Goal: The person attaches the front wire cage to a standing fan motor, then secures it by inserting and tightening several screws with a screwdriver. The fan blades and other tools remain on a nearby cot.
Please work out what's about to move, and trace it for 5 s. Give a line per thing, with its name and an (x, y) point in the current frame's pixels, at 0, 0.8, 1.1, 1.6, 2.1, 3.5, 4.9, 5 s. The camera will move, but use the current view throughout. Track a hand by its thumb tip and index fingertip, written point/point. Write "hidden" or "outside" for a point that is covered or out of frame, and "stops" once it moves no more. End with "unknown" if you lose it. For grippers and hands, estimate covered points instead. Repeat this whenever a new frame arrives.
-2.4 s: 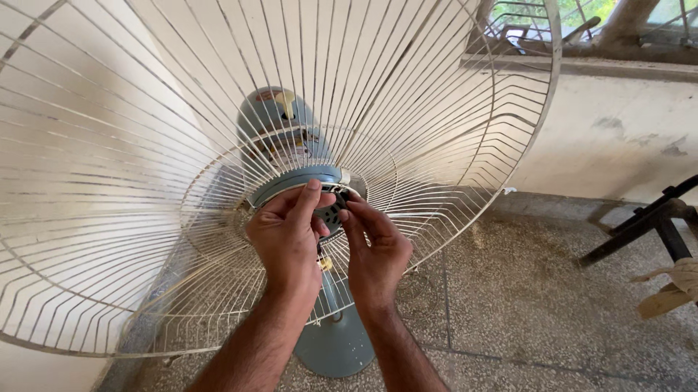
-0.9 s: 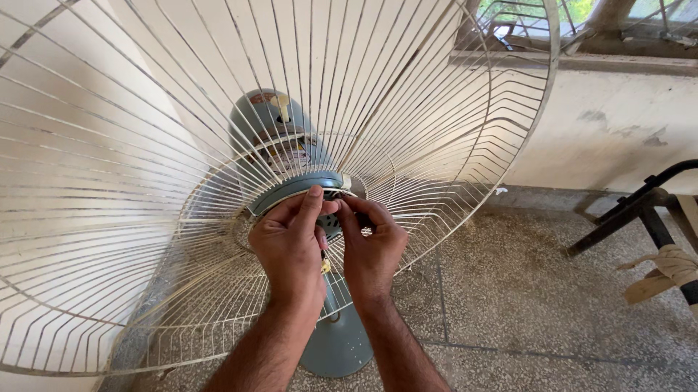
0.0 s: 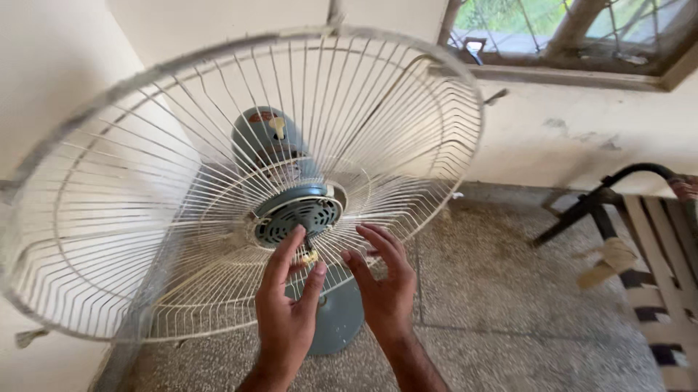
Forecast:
left hand: (320, 267)/(300, 231) outside outside outside outside outside outside unknown
right hand: (346, 255)/(360, 227) outside unknown

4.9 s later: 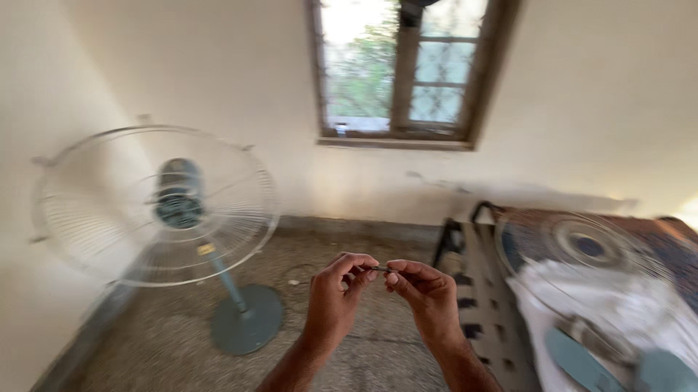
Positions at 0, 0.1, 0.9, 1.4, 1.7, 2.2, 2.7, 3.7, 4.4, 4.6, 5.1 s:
small dark screw: (381, 269) (330, 267) (135, 253) (124, 238) (130, 234) (131, 223) (126, 224) (125, 222) (123, 223) (124, 224) (119, 220)
left hand: (375, 271)/(375, 263) (321, 269)/(320, 261) (133, 258)/(132, 253) (107, 240)/(108, 239) (124, 235)/(122, 233) (130, 230)/(127, 227) (128, 231)/(125, 229) (128, 229)/(126, 228) (128, 230)/(125, 230) (127, 230)/(125, 229) (109, 237)/(109, 225)
right hand: (395, 279)/(393, 264) (345, 274)/(342, 262) (155, 261)/(147, 253) (137, 245)/(137, 239) (139, 242)/(141, 235) (138, 234)/(140, 227) (134, 232)/(135, 227) (134, 227)/(137, 223) (134, 228)/(137, 225) (135, 230)/(139, 225) (130, 236)/(138, 221)

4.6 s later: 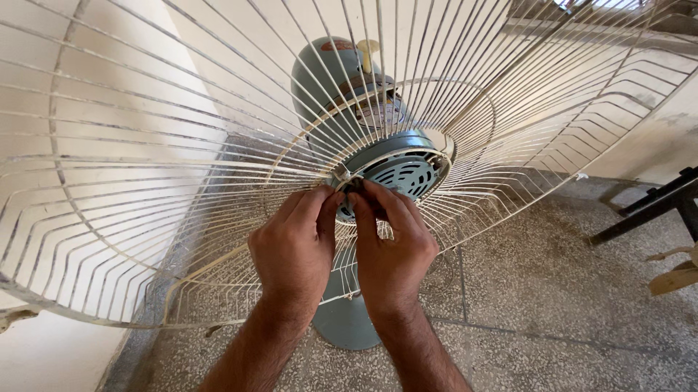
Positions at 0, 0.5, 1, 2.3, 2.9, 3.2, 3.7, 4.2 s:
small dark screw: (354, 184) (342, 173) stops
left hand: (337, 195)/(327, 192) (332, 224)/(305, 182) (345, 370)/(241, 166) unknown
right hand: (360, 197)/(367, 184) (375, 219)/(393, 178) (542, 306)/(624, 200) unknown

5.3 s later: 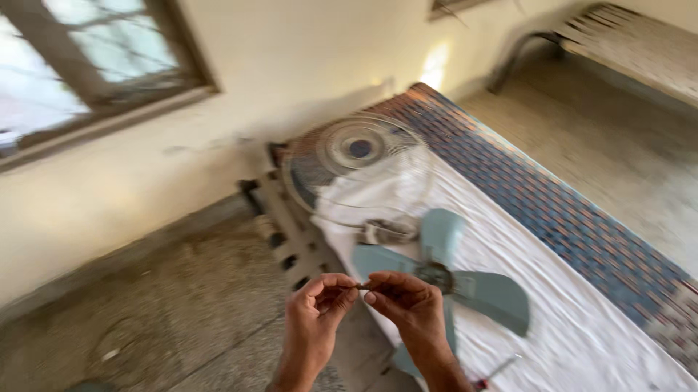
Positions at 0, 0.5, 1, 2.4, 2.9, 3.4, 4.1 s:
small dark screw: (362, 286) outside outside outside outside outside outside
left hand: (354, 291)/(353, 285) outside outside outside outside outside outside
right hand: (372, 297)/(373, 279) outside outside outside outside outside outside

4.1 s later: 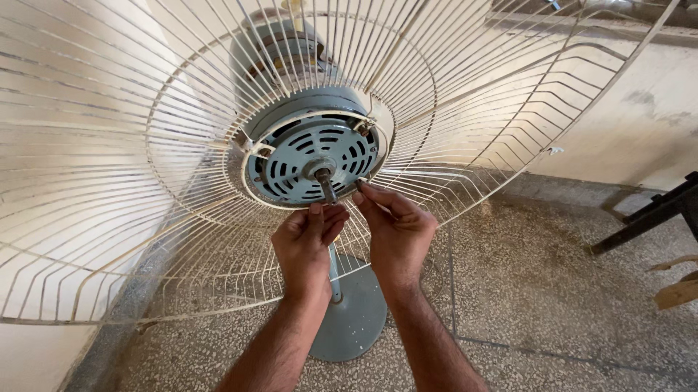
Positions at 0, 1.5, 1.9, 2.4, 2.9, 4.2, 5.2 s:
small dark screw: (361, 128) (361, 128) (361, 128) (361, 128) (361, 128) (353, 140) (355, 155)
left hand: (316, 205)/(333, 206) (313, 208)/(329, 206) (314, 208)/(329, 204) (315, 211)/(329, 206) (313, 211)/(329, 208) (311, 215)/(328, 216) (301, 231)/(303, 224)
right hand: (362, 199)/(364, 190) (361, 200)/(368, 188) (357, 196)/(359, 188) (363, 188)/(357, 195) (355, 190)/(359, 190) (359, 151)/(365, 146) (351, 170)/(353, 167)

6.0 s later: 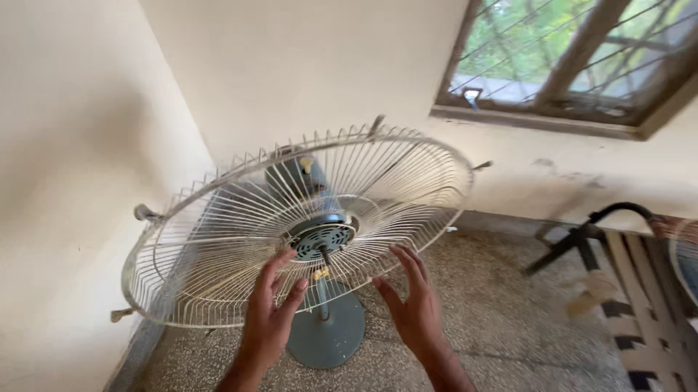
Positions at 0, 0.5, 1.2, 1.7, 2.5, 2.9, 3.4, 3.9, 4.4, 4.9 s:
red and black screwdriver: hidden hidden outside outside outside outside outside outside outside (401, 356)
left hand: (302, 282)/(291, 253) (443, 316)/(422, 261) outside outside outside outside outside outside outside (319, 337)/(328, 329)
right hand: (374, 280)/(393, 247) (589, 371)/(638, 325) outside outside outside outside outside outside outside (426, 384)/(426, 361)

